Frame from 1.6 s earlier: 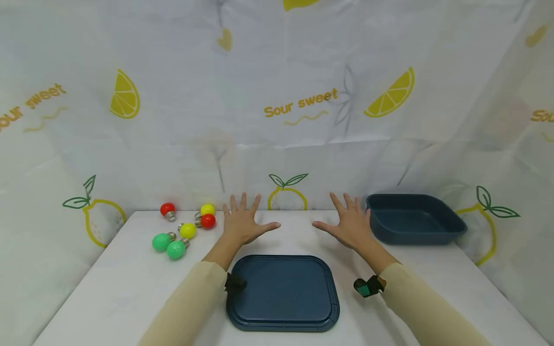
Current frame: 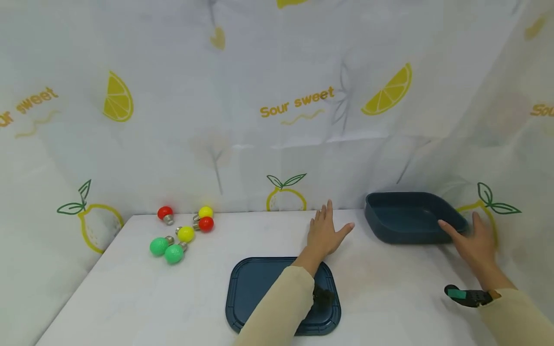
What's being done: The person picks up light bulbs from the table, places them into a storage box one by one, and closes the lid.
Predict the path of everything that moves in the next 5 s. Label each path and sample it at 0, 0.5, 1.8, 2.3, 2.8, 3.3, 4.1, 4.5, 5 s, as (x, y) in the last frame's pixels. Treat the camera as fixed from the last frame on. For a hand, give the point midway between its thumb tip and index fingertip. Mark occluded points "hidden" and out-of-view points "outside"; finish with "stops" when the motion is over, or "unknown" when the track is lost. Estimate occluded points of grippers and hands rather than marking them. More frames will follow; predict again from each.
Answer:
dark blue storage box: (415, 217) (415, 217) (387, 217) (368, 217) (357, 217) (342, 218) (307, 220) (288, 220) (283, 221)
left hand: (348, 213) (376, 213) (362, 215) (342, 215) (329, 214) (313, 213) (276, 216) (256, 217) (249, 220)
right hand: (469, 218) (464, 222) (435, 226) (412, 221) (397, 221) (379, 221) (342, 220) (325, 219) (322, 220)

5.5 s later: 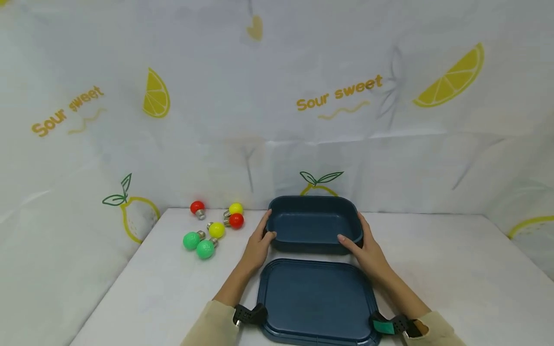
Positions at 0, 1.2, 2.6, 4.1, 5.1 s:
red light bulb: (235, 221) hidden (247, 217) (253, 215) (260, 206)
left hand: (278, 221) (261, 218) (256, 212) (263, 213) (268, 203)

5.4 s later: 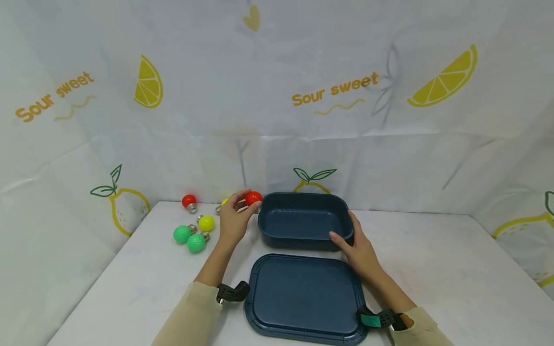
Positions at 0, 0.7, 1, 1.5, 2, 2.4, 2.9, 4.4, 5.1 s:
red light bulb: (253, 199) (261, 205) (265, 207) (277, 210) (283, 213) (286, 217) (288, 220) (286, 221) (296, 225)
left hand: (261, 197) (270, 203) (273, 204) (287, 208) (292, 215) (295, 219) stops

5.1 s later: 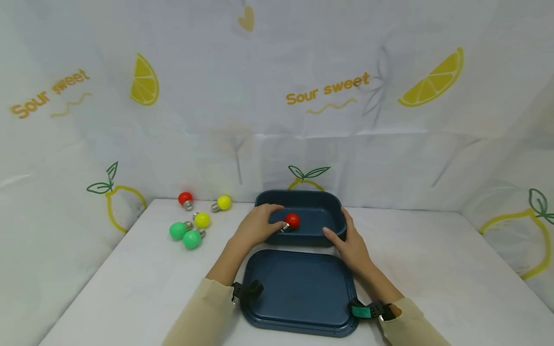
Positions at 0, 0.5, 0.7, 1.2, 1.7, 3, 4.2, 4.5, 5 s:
green light bulb: (192, 238) (192, 238) (192, 238) (192, 238) (192, 238) (200, 236) (280, 209) (292, 211) (296, 211)
left hand: (291, 217) (260, 223) (246, 225) (222, 226) (206, 231) (213, 238) (294, 209) (306, 212) (311, 216)

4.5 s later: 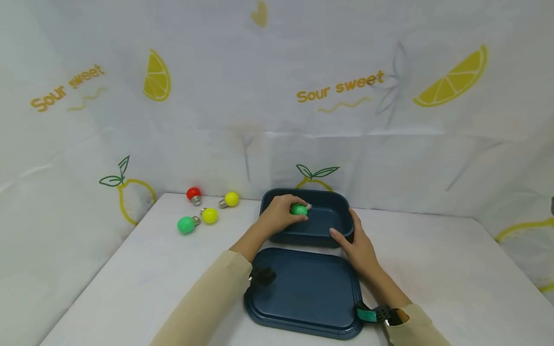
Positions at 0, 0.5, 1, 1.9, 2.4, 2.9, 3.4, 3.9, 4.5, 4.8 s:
left hand: (314, 213) (319, 216) (319, 220) (306, 194) (278, 197) (252, 200) (225, 205) (206, 208) (202, 218) (202, 222)

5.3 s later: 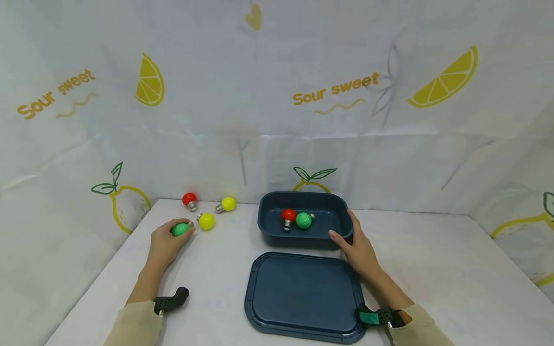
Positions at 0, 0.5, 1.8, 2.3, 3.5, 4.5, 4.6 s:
green light bulb: (180, 230) (181, 230) (182, 229) (181, 230) (197, 212) (255, 193) (263, 194)
left hand: (196, 225) (196, 228) (196, 227) (196, 226) (213, 207) (271, 188) (280, 189)

